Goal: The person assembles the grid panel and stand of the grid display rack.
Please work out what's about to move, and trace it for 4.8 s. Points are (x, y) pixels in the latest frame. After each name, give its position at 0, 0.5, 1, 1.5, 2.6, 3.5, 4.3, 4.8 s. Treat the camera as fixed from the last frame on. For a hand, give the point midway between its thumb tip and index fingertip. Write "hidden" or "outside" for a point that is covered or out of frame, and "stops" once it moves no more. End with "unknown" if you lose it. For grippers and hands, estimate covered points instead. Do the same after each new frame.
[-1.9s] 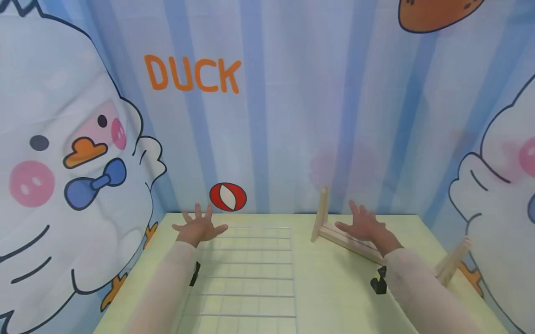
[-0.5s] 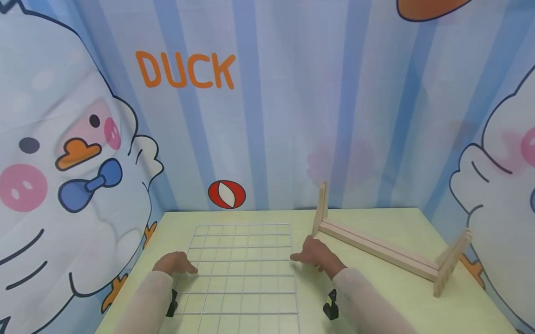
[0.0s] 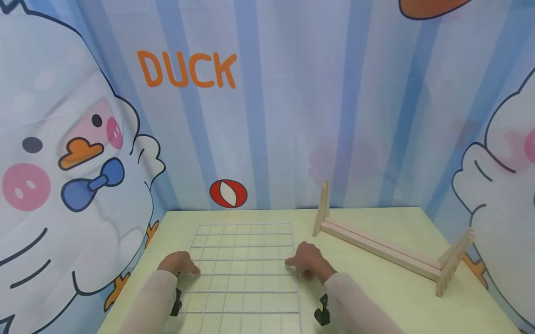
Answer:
white wire grid panel: (239, 273) (246, 273) (248, 272) (247, 268) (246, 237) (246, 206) (244, 190) (246, 189)
left hand: (199, 260) (203, 260) (203, 263) (199, 253) (199, 230) (199, 205) (197, 193) (199, 190)
right hand: (290, 256) (290, 253) (289, 253) (289, 245) (292, 220) (297, 191) (296, 175) (297, 175)

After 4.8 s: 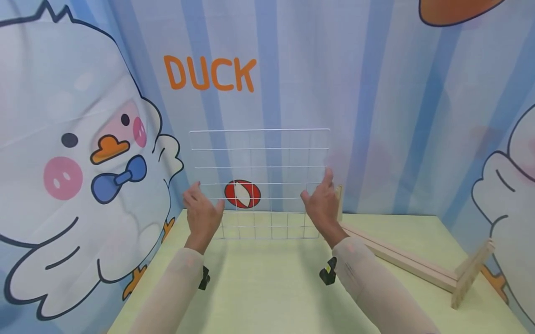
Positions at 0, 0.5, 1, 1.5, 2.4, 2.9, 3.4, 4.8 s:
white wire grid panel: (261, 189) (262, 190) (261, 190) (260, 191) (255, 192) (249, 192) stops
left hand: (215, 189) (239, 190) (255, 191) (260, 193) (256, 192) (252, 191) stops
right hand: (311, 178) (311, 179) (311, 180) (311, 181) (307, 183) (304, 183) (334, 190) (456, 224)

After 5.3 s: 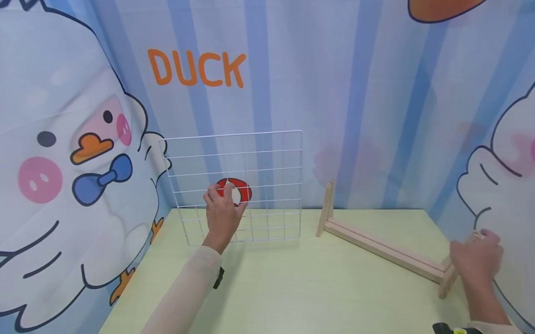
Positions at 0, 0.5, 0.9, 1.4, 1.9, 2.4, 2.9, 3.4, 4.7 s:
white wire grid panel: (238, 192) (238, 193) (240, 193) (240, 192) (240, 192) (242, 191) (243, 192) (245, 192) (250, 190)
wooden rack stand: (381, 249) (381, 249) (381, 248) (379, 248) (371, 244) (363, 240) (357, 238) (345, 236) (317, 235)
left hand: (240, 191) (240, 192) (241, 193) (241, 193) (241, 192) (245, 193) (246, 194) (248, 193) (251, 191)
right hand: (457, 234) (459, 236) (458, 236) (455, 234) (444, 225) (431, 217) (418, 210) (404, 206) (370, 200)

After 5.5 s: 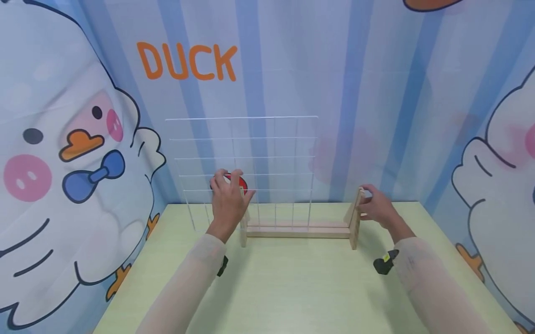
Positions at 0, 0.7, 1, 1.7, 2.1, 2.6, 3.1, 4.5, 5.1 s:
white wire grid panel: (247, 179) (257, 160) (266, 145) (281, 129) (287, 130) (287, 133) (286, 143) (286, 155) (288, 156)
wooden rack stand: (298, 231) (288, 232) stops
left hand: (249, 180) (259, 164) (267, 153) (281, 138) (286, 137) (287, 140) (287, 148) (287, 160) (287, 162)
right hand: (349, 194) (339, 194) (339, 194) (339, 195) (340, 194) (340, 194) (340, 195) (339, 195) (350, 157)

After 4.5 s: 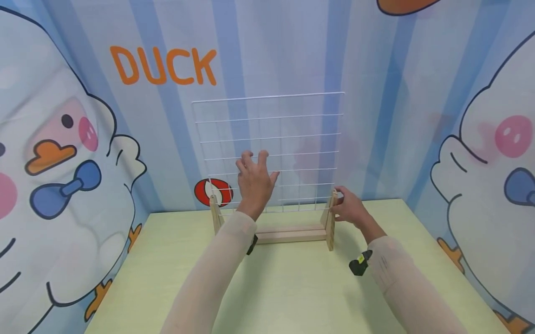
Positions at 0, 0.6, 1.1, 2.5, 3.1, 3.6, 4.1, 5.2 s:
white wire grid panel: (271, 158) (272, 159) (272, 159) (275, 159) (273, 161) (273, 164) (273, 172) hidden
left hand: (272, 163) (272, 164) (271, 165) (230, 143) (213, 130) (212, 133) (213, 140) unknown
right hand: (325, 196) (333, 158) (326, 124) (328, 123) (326, 124) (325, 127) (324, 134) unknown

